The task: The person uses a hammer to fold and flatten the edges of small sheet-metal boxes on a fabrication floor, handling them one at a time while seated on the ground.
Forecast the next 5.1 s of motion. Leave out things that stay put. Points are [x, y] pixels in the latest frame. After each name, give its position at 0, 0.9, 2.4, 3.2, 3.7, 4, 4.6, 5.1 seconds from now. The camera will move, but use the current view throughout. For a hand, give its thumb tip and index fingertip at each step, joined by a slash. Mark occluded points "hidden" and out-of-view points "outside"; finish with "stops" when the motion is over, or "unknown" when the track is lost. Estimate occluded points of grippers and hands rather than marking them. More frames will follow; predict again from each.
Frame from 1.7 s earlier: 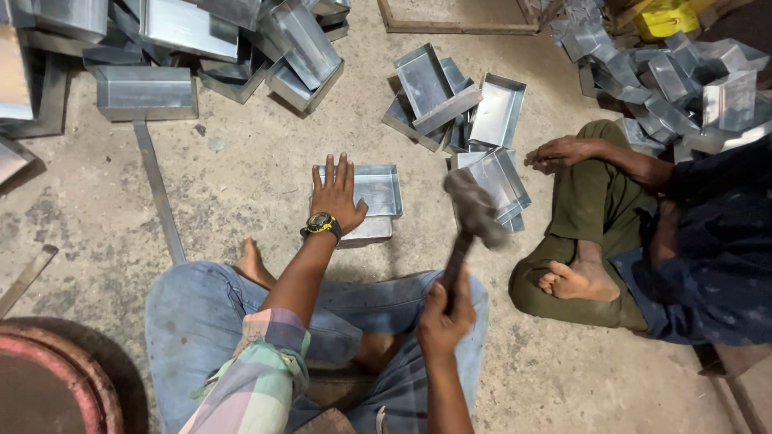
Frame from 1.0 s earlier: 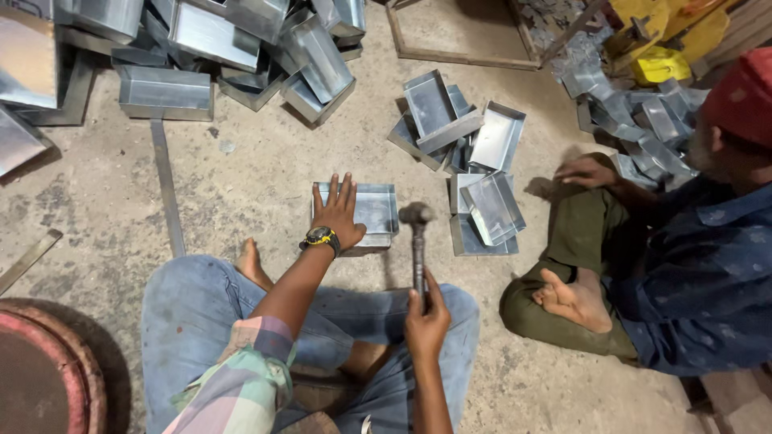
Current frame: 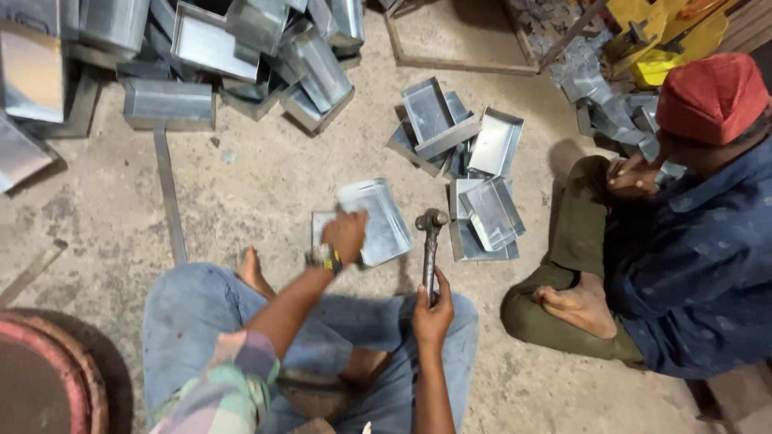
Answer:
ball-peen hammer: [431, 247] [423, 240] [418, 240] [488, 273] [439, 233] [375, 220] [358, 246] [392, 247]
rectangular sheet-metal box: [374, 222] [351, 208] [355, 227] [361, 237] [367, 232] [370, 234] [373, 233] [363, 249]
left hand: [361, 231]/[364, 214] [375, 236]/[363, 187] [361, 232]/[360, 216] [319, 241]/[311, 219] [333, 241]/[327, 231] [333, 240]/[326, 231] [338, 249]/[327, 229] [323, 248]/[319, 250]
right hand: [423, 289]/[438, 270] [421, 290]/[433, 267] [416, 281]/[428, 266] [434, 308]/[446, 286] [403, 290]/[419, 268] [364, 255]/[372, 245] [371, 287]/[380, 267] [380, 290]/[391, 273]

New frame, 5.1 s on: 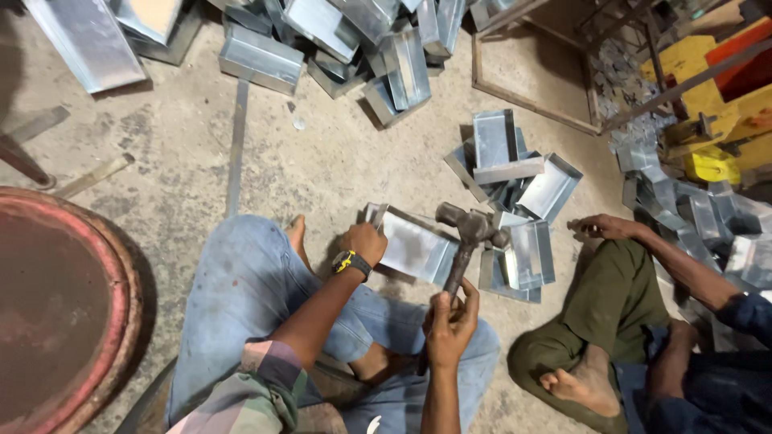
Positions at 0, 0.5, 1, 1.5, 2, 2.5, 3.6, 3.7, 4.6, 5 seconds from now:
ball-peen hammer: [463, 256] [409, 237] [484, 255] [429, 220] [421, 239] [438, 252] [494, 286] [497, 286] [457, 265] [504, 279]
rectangular sheet-metal box: [413, 245] [405, 249] [426, 227] [428, 223] [428, 222] [425, 226] [397, 227] [398, 225] [396, 231] [407, 221]
left hand: [378, 231]/[371, 232] [371, 239]/[366, 243] [395, 232]/[391, 216] [384, 227]/[382, 207] [385, 225]/[385, 212] [384, 221]/[382, 204] [436, 234]/[430, 215] [435, 237]/[430, 216] [413, 240]/[415, 217] [364, 215]/[361, 188]
right hand: [440, 292]/[453, 279] [399, 273]/[417, 251] [460, 296]/[493, 268] [426, 258]/[441, 230] [414, 280]/[427, 256] [428, 292]/[443, 271] [472, 314]/[494, 300] [475, 316]/[497, 301] [446, 296]/[464, 279] [479, 309]/[504, 292]

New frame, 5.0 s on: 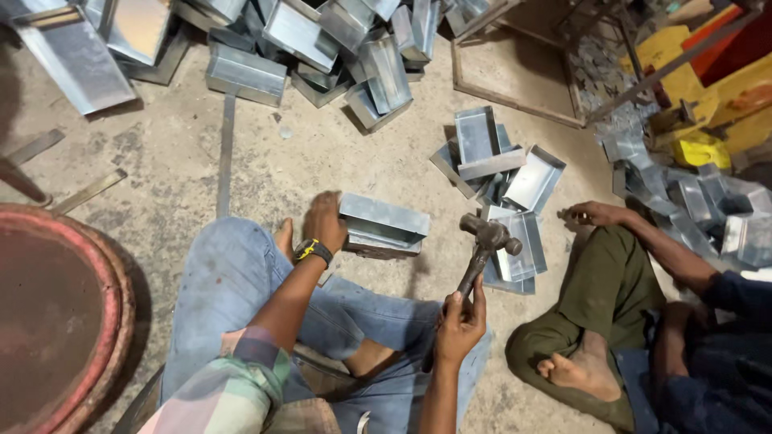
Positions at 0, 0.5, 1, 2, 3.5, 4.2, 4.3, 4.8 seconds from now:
ball-peen hammer: [476, 263] [540, 251] [493, 242] [397, 253] [469, 289] outside outside outside
rectangular sheet-metal box: [382, 222] [396, 222] [397, 217] [401, 225] hidden hidden hidden hidden
left hand: [340, 221]/[334, 194] [404, 206]/[405, 201] [402, 205]/[404, 201] [367, 242]/[360, 221] [356, 266]/[331, 259] [354, 256]/[319, 254] [354, 251]/[311, 257] [361, 257]/[329, 271]
right hand: [456, 295]/[478, 275] [499, 290]/[529, 270] [472, 284]/[492, 262] [391, 287]/[406, 266] [451, 299]/[468, 289] outside outside outside

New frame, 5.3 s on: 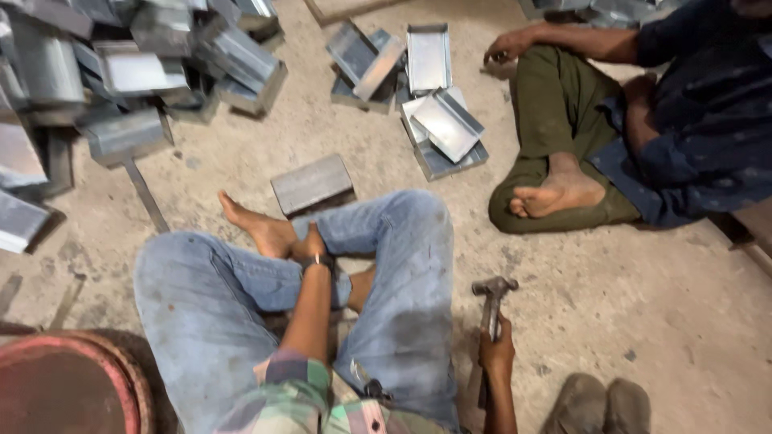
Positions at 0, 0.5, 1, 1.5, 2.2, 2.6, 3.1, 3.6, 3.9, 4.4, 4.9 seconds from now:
ball-peen hammer: [492, 313] [484, 312] [483, 300] [484, 303] [495, 234] [400, 124] [370, 175] [387, 145] [377, 172] [372, 165] [355, 159]
rectangular sheet-metal box: [451, 157] [451, 157] [451, 157] [429, 161] [330, 172] [313, 169] [312, 161] [317, 191] [318, 187] [300, 169] [306, 160]
left hand: [313, 221]/[293, 249] [304, 221]/[292, 248] [357, 159]/[342, 149] [423, 171]/[423, 170] [335, 196]/[339, 195] [322, 165]/[294, 141] [316, 168]/[293, 139] [324, 203]/[298, 166] [315, 185]/[296, 163] [326, 180]/[302, 143] [332, 165]/[301, 135]
right hand: [484, 331]/[498, 316] [477, 330]/[489, 313] [480, 325]/[491, 303] [480, 325]/[489, 296] [487, 263]/[505, 241] [380, 181]/[404, 146] [372, 209]/[380, 185] [375, 188]/[394, 161] [379, 197]/[384, 178] [376, 196]/[383, 173] [362, 187]/[361, 164]

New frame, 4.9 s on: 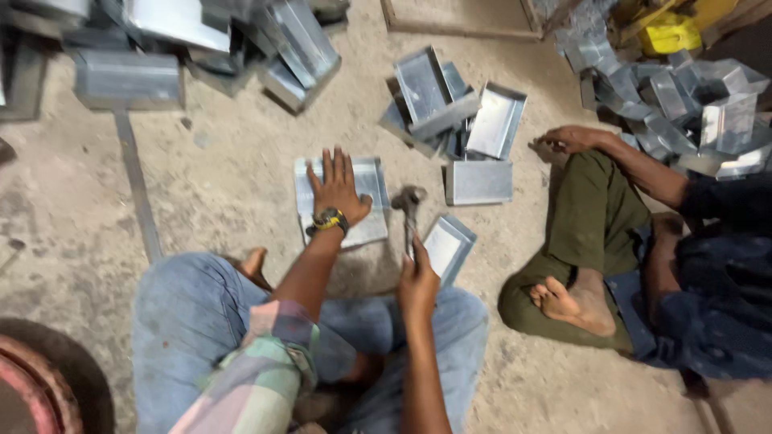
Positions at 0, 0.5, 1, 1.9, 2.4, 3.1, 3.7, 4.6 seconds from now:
ball-peen hammer: [410, 222] [432, 236] [420, 231] [440, 228] [412, 230] [427, 241] [403, 241] [448, 252]
rectangular sheet-metal box: [341, 186] [341, 231] [345, 229] [336, 221] [334, 224] [340, 224] [339, 224] [369, 221]
left hand: [368, 201]/[344, 156] [367, 249]/[344, 199] [371, 246]/[347, 196] [346, 229]/[347, 208] [345, 228]/[344, 210] [349, 222]/[349, 209] [347, 222]/[347, 209] [339, 238]/[336, 217]
right hand: [408, 254]/[417, 230] [419, 287]/[433, 265] [416, 275]/[427, 251] [434, 270]/[448, 246] [417, 266]/[426, 248] [420, 285]/[431, 260] [407, 280]/[417, 256] [434, 303]/[454, 272]

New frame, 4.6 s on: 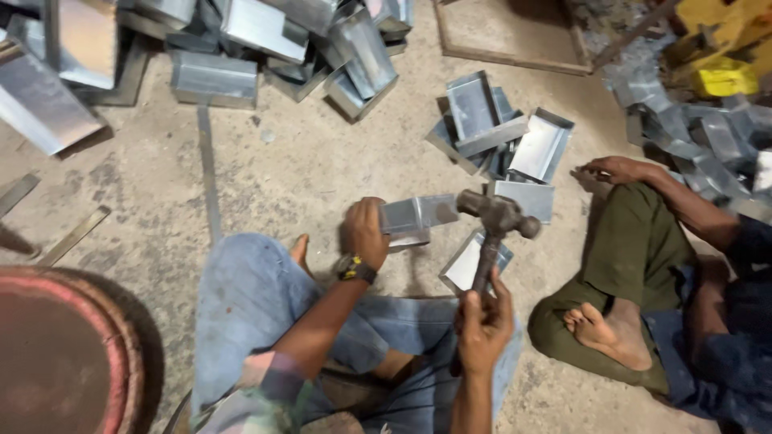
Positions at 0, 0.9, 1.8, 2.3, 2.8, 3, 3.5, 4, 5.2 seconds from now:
ball-peen hammer: [489, 247] [479, 231] [391, 229] [415, 233] [639, 273] [549, 251] [427, 224] [413, 233] [398, 243]
rectangular sheet-metal box: [413, 213] [391, 222] [408, 219] [405, 219] [412, 226] [409, 220] [407, 214] stops
left hand: [380, 228]/[381, 208] [387, 216]/[387, 209] [374, 228]/[364, 209] [372, 224]/[361, 202] [372, 232]/[366, 201] [374, 231]/[366, 202] [370, 229]/[362, 195] [374, 229]/[364, 203] [369, 235]/[352, 205]
right hand: [470, 293]/[492, 267] [467, 281]/[487, 254] [406, 263]/[408, 230] [417, 280]/[423, 248] [502, 301]/[549, 271] [458, 231]/[457, 227] [425, 261]/[434, 230] [412, 268]/[423, 238] [400, 281]/[409, 253]

